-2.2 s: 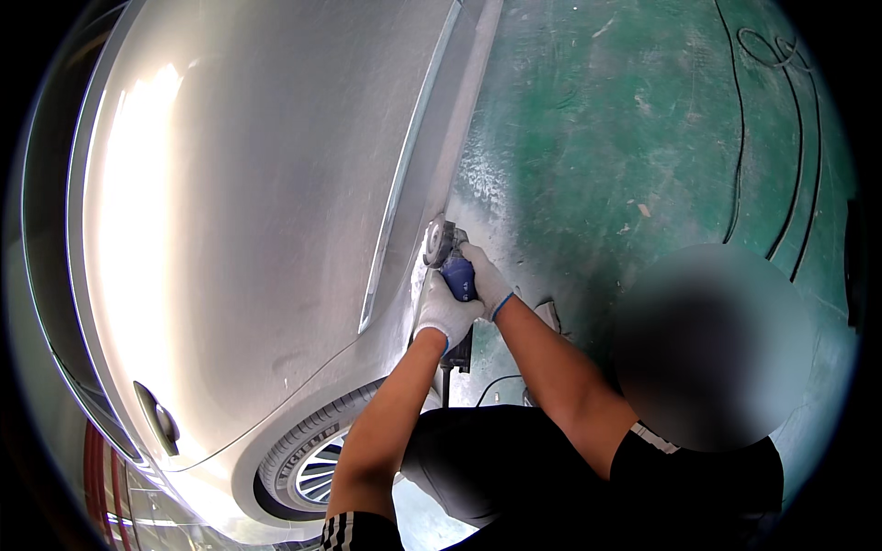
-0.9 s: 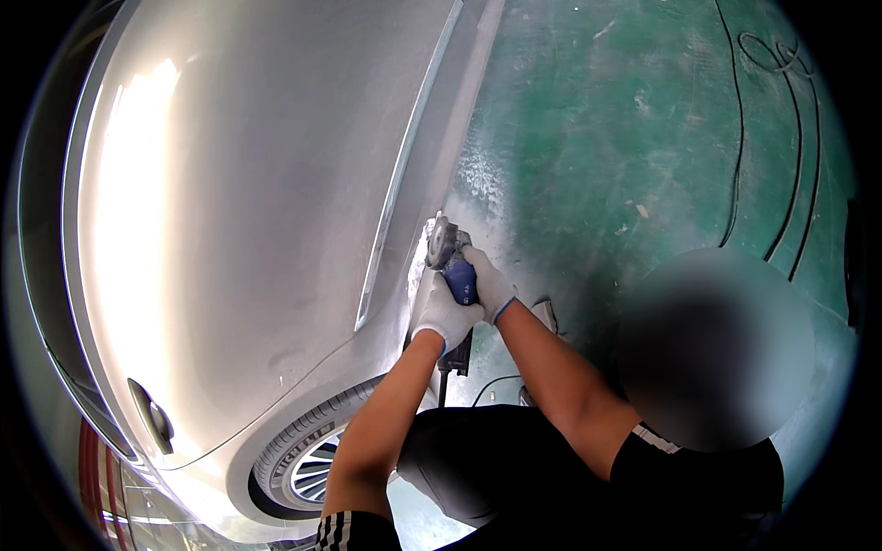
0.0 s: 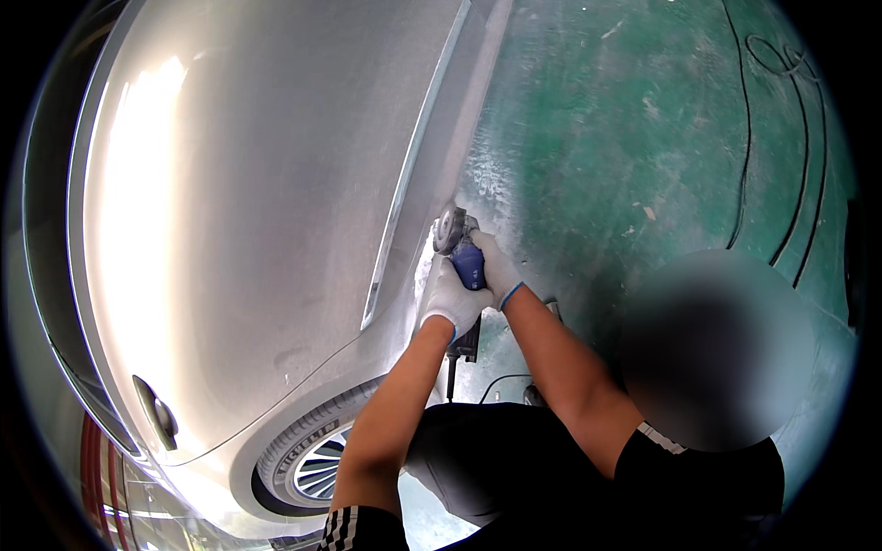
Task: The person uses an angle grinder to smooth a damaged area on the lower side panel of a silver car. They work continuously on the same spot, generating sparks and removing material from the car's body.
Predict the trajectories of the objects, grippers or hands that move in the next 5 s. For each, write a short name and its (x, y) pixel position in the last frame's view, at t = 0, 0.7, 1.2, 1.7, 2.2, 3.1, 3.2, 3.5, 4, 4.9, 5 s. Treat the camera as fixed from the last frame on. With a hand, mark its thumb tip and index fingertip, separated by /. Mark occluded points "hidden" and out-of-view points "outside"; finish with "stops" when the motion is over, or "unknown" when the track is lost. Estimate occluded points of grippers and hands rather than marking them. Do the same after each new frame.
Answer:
left hand: (491, 295)/(456, 262) (496, 294)/(459, 262) (494, 293)/(460, 261) (494, 292)/(453, 261) (494, 291)/(454, 259) (496, 290)/(459, 260) (492, 290)/(455, 261) (496, 299)/(470, 276) (491, 294)/(465, 274) (480, 245)/(474, 255) (480, 245)/(475, 253)
right hand: (475, 231)/(457, 245) (479, 231)/(459, 240) (480, 227)/(463, 238) (476, 229)/(456, 242) (475, 226)/(458, 237) (477, 227)/(460, 241) (474, 228)/(457, 243) (486, 241)/(470, 253) (470, 239)/(460, 253) (457, 243)/(465, 251) (456, 244)/(463, 252)

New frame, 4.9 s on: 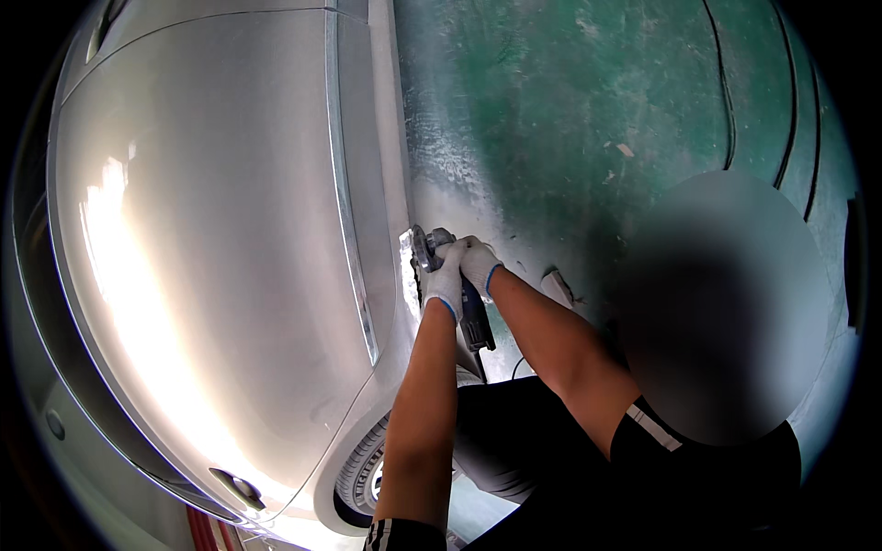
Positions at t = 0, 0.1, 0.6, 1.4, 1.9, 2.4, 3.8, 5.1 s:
blue and black angle grinder: (463, 284) (465, 284) (465, 286) (495, 296) (482, 271) (470, 288) (464, 293) (468, 287)
left hand: (459, 243)/(461, 250) (460, 244)/(460, 249) (459, 244)/(458, 248) (497, 247)/(502, 266) (482, 233)/(479, 248) (471, 254)/(469, 257) (454, 253)/(457, 253) (453, 245)/(461, 244)
right hand: (437, 248)/(451, 248) (437, 249)/(450, 250) (435, 250)/(450, 250) (474, 250)/(470, 258) (458, 235)/(453, 247) (448, 248)/(461, 245) (435, 257)/(453, 254) (437, 254)/(460, 248)

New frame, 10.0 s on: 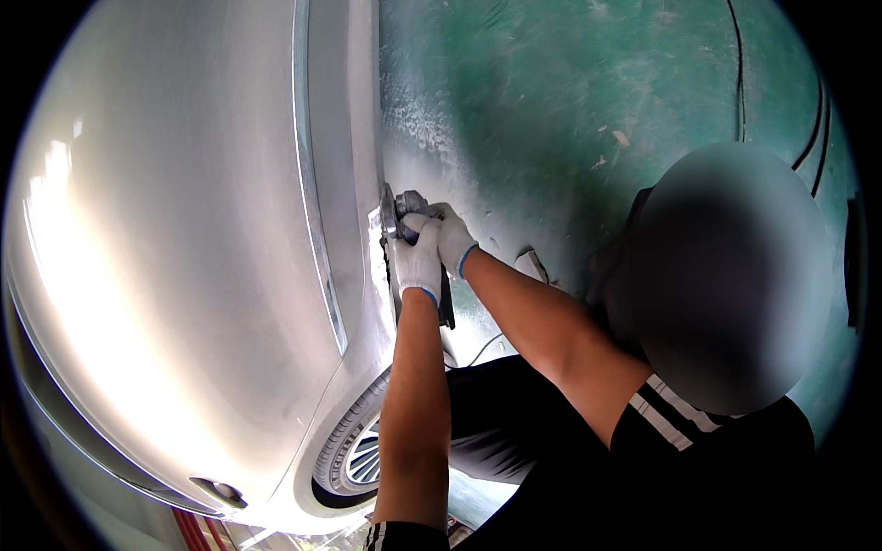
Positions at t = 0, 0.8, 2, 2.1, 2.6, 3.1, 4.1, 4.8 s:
left hand: (436, 221)/(427, 220) (429, 228)/(419, 222) (441, 218)/(436, 232) (438, 217)/(436, 228) (439, 230)/(433, 231) (440, 231)/(436, 232) (437, 225)/(438, 225) (441, 229)/(437, 242)
right hand: (408, 217)/(421, 215) (406, 228)/(423, 223) (412, 228)/(422, 230) (410, 230)/(420, 231) (412, 243)/(428, 234) (412, 238)/(430, 228) (412, 236)/(433, 226) (411, 238)/(424, 234)

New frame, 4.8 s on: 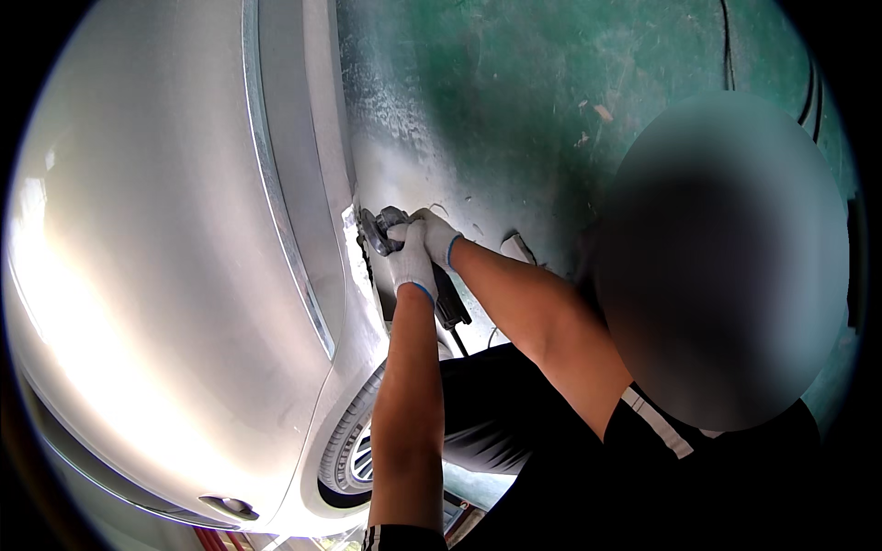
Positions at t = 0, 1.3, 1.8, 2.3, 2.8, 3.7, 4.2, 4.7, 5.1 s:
blue and black angle grinder: (430, 266) (428, 261) (431, 254) (429, 255) (427, 253) (428, 253) (433, 247) (432, 249) (430, 254)
left hand: (420, 221)/(417, 235) (418, 217)/(408, 219) (416, 210)/(417, 217) (418, 210)/(407, 213) (418, 207)/(409, 210) (413, 207)/(417, 217) (414, 200)/(416, 216) (419, 203)/(415, 213) (415, 212)/(412, 215)
right hand: (390, 233)/(405, 227) (386, 227)/(403, 218) (387, 220)/(403, 211) (386, 219)/(401, 210) (385, 216)/(400, 207) (385, 218)/(403, 212) (387, 214)/(394, 225) (387, 212)/(397, 215) (387, 221)/(404, 213)

